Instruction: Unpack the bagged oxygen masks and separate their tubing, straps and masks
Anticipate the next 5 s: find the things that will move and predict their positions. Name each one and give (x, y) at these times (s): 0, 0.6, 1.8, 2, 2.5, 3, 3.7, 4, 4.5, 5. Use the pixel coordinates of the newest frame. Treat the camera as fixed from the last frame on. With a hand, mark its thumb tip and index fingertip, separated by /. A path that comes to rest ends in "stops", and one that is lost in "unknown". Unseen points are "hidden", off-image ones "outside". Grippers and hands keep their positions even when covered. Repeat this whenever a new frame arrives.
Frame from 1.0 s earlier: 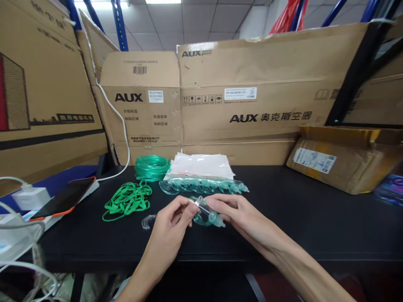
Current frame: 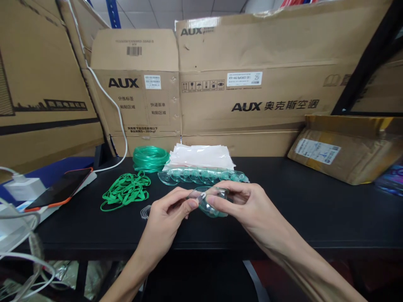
clear green oxygen mask: (213, 204) (213, 204) (212, 210) (213, 211) (209, 200) (218, 215) (214, 206) (204, 201) (212, 198) (213, 196)
green elastic strap: hidden hidden hidden hidden hidden hidden hidden hidden (126, 183) (137, 128)
left hand: (198, 198)/(203, 193) (200, 202)/(204, 195) (197, 199)/(203, 200) (199, 200)/(201, 204) (194, 188)/(200, 193) (209, 202)/(213, 212) (207, 202)/(216, 200) (195, 192)/(202, 192) (122, 178)/(121, 180) (131, 109)/(130, 113)
right hand: (206, 197)/(202, 197) (211, 195)/(201, 191) (208, 204)/(202, 202) (210, 206)/(204, 204) (209, 188)/(211, 195) (224, 197)/(216, 203) (219, 186)/(208, 185) (200, 202)/(197, 188) (210, 197)/(206, 190) (212, 196)/(207, 189)

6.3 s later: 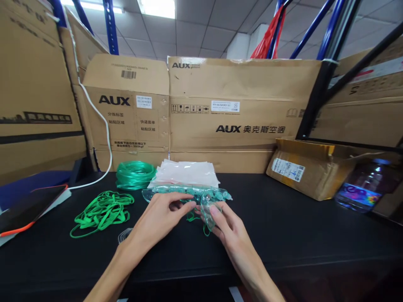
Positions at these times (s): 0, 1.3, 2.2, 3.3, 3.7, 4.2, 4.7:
clear green oxygen mask: (211, 208) (207, 206) (211, 208) (201, 226) (200, 230) (200, 225) (218, 205)
green elastic strap: (196, 216) (191, 222) (192, 222) (196, 217) (194, 218) (195, 216) (189, 212)
left hand: (193, 201)/(195, 201) (198, 202)/(199, 212) (201, 204)/(204, 208) (195, 206)/(204, 204) (205, 223)/(207, 219) (200, 218)/(201, 213) (186, 221)/(189, 205)
right hand: (212, 207)/(205, 211) (205, 205)/(205, 204) (209, 207)/(212, 208) (206, 212)/(205, 220) (208, 213)/(208, 220) (215, 211)/(217, 207) (212, 208)/(217, 194)

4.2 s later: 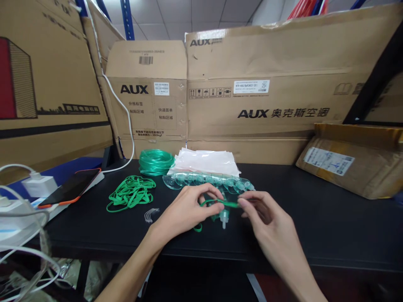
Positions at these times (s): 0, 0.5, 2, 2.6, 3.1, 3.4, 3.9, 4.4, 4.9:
clear green oxygen mask: (223, 213) (242, 195) (239, 205) (237, 205) (231, 210) (232, 215) (234, 216) (226, 216) (224, 208)
green elastic strap: (217, 204) (210, 199) (214, 218) (214, 219) (215, 217) (220, 216) (220, 212) (221, 207) (218, 202)
left hand: (223, 206)/(224, 201) (209, 207)/(210, 193) (219, 196)/(224, 196) (219, 198)/(227, 197) (216, 199)/(223, 199) (219, 200)/(227, 201) (222, 200)/(231, 199) (231, 211)/(232, 203) (224, 203)/(226, 202)
right hand: (240, 200)/(241, 197) (236, 197)/(240, 183) (236, 215)/(234, 195) (233, 214)/(232, 195) (234, 214)/(232, 203) (234, 203)/(229, 201) (236, 201)/(235, 204) (240, 200)/(239, 204) (246, 198)/(243, 195)

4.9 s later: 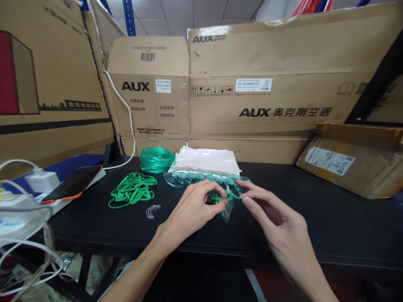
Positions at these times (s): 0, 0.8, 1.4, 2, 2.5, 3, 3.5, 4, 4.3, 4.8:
clear green oxygen mask: (225, 206) (238, 192) (248, 198) (246, 202) (247, 202) (291, 196) (252, 196) (246, 211) (240, 220) (236, 218)
green elastic strap: (219, 199) (231, 202) (211, 207) (215, 215) (215, 217) (268, 226) (247, 243) (243, 258) (240, 260) (243, 252)
coil of green tubing: hidden hidden (153, 148) (162, 158) (154, 120) (238, 174) (212, 214) (204, 212) (205, 213) (209, 214)
left hand: (225, 200)/(227, 199) (234, 191)/(234, 195) (189, 174)/(189, 183) (170, 156)/(169, 151) (157, 107)/(155, 117) (219, 184)/(218, 182) (210, 246)/(211, 223) (215, 222)/(218, 223) (214, 223)/(218, 222) (217, 214)/(216, 214)
right hand: (248, 196)/(244, 192) (232, 200)/(239, 186) (241, 204)/(244, 192) (240, 206)/(241, 196) (242, 206)/(242, 195) (299, 195)/(287, 186) (251, 198)/(242, 184) (243, 225)/(231, 207) (237, 232)/(225, 215) (232, 218)/(219, 209)

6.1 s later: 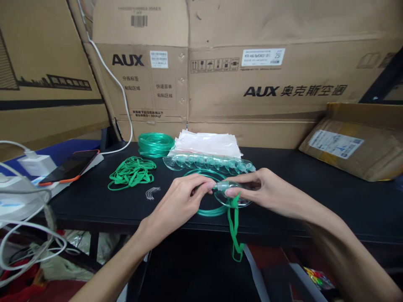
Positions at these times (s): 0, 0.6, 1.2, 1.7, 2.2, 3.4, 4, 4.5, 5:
clear green oxygen mask: (230, 193) (224, 190) (225, 190) (254, 219) hidden (290, 169) (286, 167) stops
green elastic strap: (234, 228) (228, 233) (227, 208) (243, 218) hidden (284, 171) (281, 175) (282, 173) (285, 171)
coil of green tubing: (207, 192) (205, 192) (204, 193) (214, 215) (216, 214) (290, 191) stops
left hand: (212, 184)/(216, 191) (205, 185)/(210, 190) (217, 212)/(211, 202) (236, 260)/(237, 247) (203, 197)/(196, 190) (241, 144)/(234, 139) (235, 146)/(230, 141) (238, 150)/(234, 144) unknown
right hand: (226, 193)/(218, 188) (217, 195)/(211, 180) (267, 194)/(254, 187) unknown

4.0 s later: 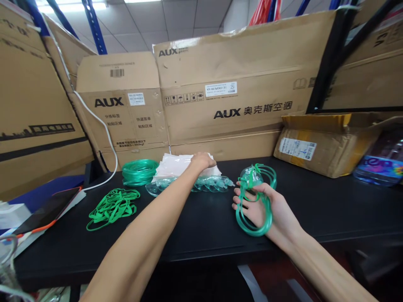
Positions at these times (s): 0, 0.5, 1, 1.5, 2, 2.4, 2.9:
clear green oxygen mask: (250, 180) (249, 180) (249, 179) (219, 187) (218, 198) (220, 192) (218, 192)
green elastic strap: (247, 188) (246, 187) (248, 185) (224, 193) (212, 206) (215, 208) (213, 209)
coil of green tubing: (255, 204) (255, 203) (254, 204) (232, 225) (229, 232) (236, 228) (234, 230)
translucent white plastic bag: (184, 165) (185, 165) (183, 168) (179, 174) (188, 166) (178, 168) (170, 173)
right hand: (250, 187)/(241, 183) (248, 187)/(240, 185) (247, 186)/(236, 181) (224, 197)/(202, 207) (212, 200)/(201, 214) (213, 194)/(205, 204) (213, 198)/(209, 206)

